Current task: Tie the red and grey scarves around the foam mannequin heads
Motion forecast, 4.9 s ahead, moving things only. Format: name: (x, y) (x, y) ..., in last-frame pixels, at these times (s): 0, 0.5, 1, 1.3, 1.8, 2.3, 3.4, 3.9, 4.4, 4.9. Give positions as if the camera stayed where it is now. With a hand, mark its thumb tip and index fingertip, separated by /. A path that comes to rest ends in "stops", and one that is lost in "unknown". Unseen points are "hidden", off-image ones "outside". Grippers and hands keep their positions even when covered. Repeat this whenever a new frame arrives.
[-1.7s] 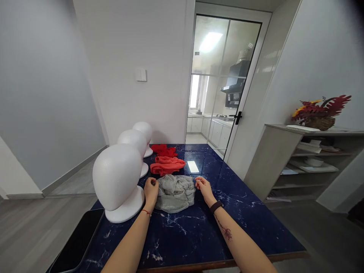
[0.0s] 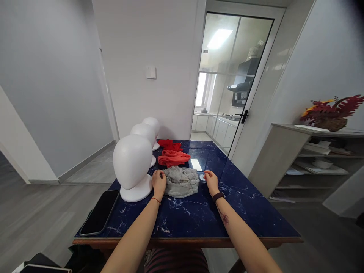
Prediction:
grey scarf: (181, 182) (181, 182) (178, 180) (178, 179) (186, 175) (195, 172) (207, 173) (208, 172) (215, 172) (210, 172)
white foam mannequin head: (133, 165) (133, 165) (133, 165) (133, 165) (133, 165) (133, 165) hidden hidden (180, 153) (176, 157)
left hand: (162, 175)/(164, 175) (162, 175)/(165, 176) (167, 175)/(168, 171) (175, 181)/(175, 170) (182, 180)/(181, 168) (182, 183)/(183, 173) unknown
right hand: (204, 172)/(204, 172) (202, 173)/(201, 173) (182, 182)/(187, 169) (178, 193)/(181, 172) (191, 175)/(191, 171) (209, 166)/(203, 165) (203, 178)/(205, 173) (206, 177)/(206, 172) (213, 176)/(213, 172) (207, 177)/(207, 173)

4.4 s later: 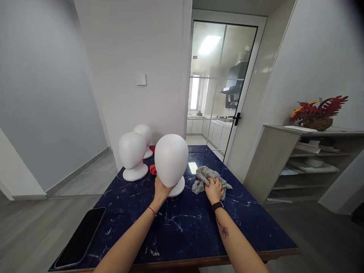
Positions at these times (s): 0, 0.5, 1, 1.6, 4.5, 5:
grey scarf: (209, 180) (205, 180) (203, 180) (206, 179) (190, 139) (173, 130)
left hand: (176, 182)/(165, 169) (175, 186)/(163, 176) (174, 187)/(161, 175) (170, 199)/(159, 192) (104, 158)/(112, 171) (124, 146)/(126, 137)
right hand: (207, 184)/(208, 180) (201, 186)/(201, 181) (207, 178)/(207, 177) (215, 175)/(212, 176) (246, 115)/(241, 108) (211, 114)/(210, 111)

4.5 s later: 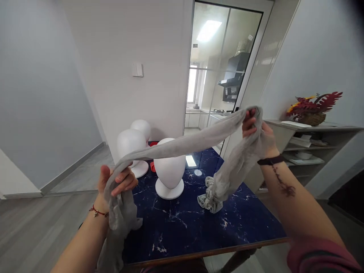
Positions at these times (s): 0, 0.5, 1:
grey scarf: (199, 141) (177, 128) (203, 178)
left hand: (106, 163)/(117, 177) (125, 146)/(127, 137) (146, 173)/(149, 163)
right hand: (255, 115)/(252, 108) (216, 111)/(215, 108) (206, 155)/(202, 152)

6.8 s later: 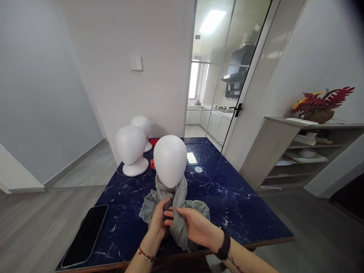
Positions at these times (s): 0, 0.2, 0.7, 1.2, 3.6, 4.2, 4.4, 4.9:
grey scarf: (176, 211) (174, 211) (176, 210) (176, 211) (171, 201) (172, 209) (172, 209) (176, 199)
left hand: (171, 197)/(171, 203) (170, 196)/(166, 208) (175, 201)/(175, 199) (170, 202)/(172, 202) (171, 204)/(172, 203) (171, 214)/(171, 211) (177, 209)/(178, 207) (181, 199)/(187, 200)
right hand: (177, 207)/(169, 210) (170, 203)/(164, 208) (213, 271)/(204, 272) (240, 263)/outside (202, 168)/(204, 173) (174, 211)/(172, 207) (171, 214)/(169, 213) (179, 214)/(184, 197)

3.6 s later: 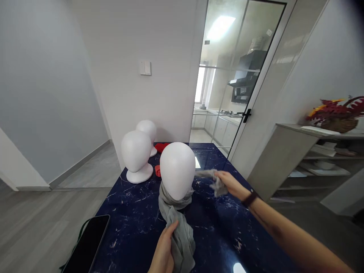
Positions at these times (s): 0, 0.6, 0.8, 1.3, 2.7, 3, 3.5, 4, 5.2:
grey scarf: (177, 216) (179, 228) (179, 227) (183, 216) (181, 211) (182, 210) (182, 210) (183, 208) (178, 208)
left hand: (178, 220)/(179, 218) (179, 234)/(178, 229) (185, 228)/(186, 225) (190, 217)/(197, 219) (187, 214)/(181, 206) (185, 215)/(180, 207) (182, 209)/(183, 212) (184, 211)/(184, 210) (177, 219)/(169, 206)
right hand: (212, 180)/(215, 186) (182, 230)/(179, 223) (178, 234)/(175, 231) (187, 234)/(192, 212) (185, 217)/(181, 218) (189, 204)/(183, 204) (189, 196)/(185, 198) (188, 193)/(183, 194) (198, 184)/(198, 183)

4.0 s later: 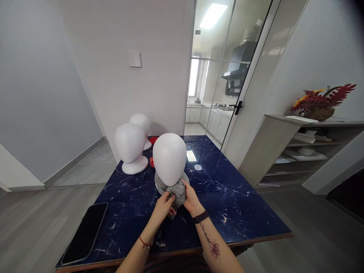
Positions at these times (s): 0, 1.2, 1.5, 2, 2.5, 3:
grey scarf: (175, 192) (171, 192) (168, 191) (177, 198) (177, 201) (174, 201)
left hand: (176, 194)/(176, 194) (170, 201)/(163, 192) (164, 201)/(158, 199) (171, 198)/(172, 202) (179, 191)/(177, 194) (170, 201)/(169, 204)
right hand: (180, 178)/(176, 180) (188, 170)/(189, 169) unknown

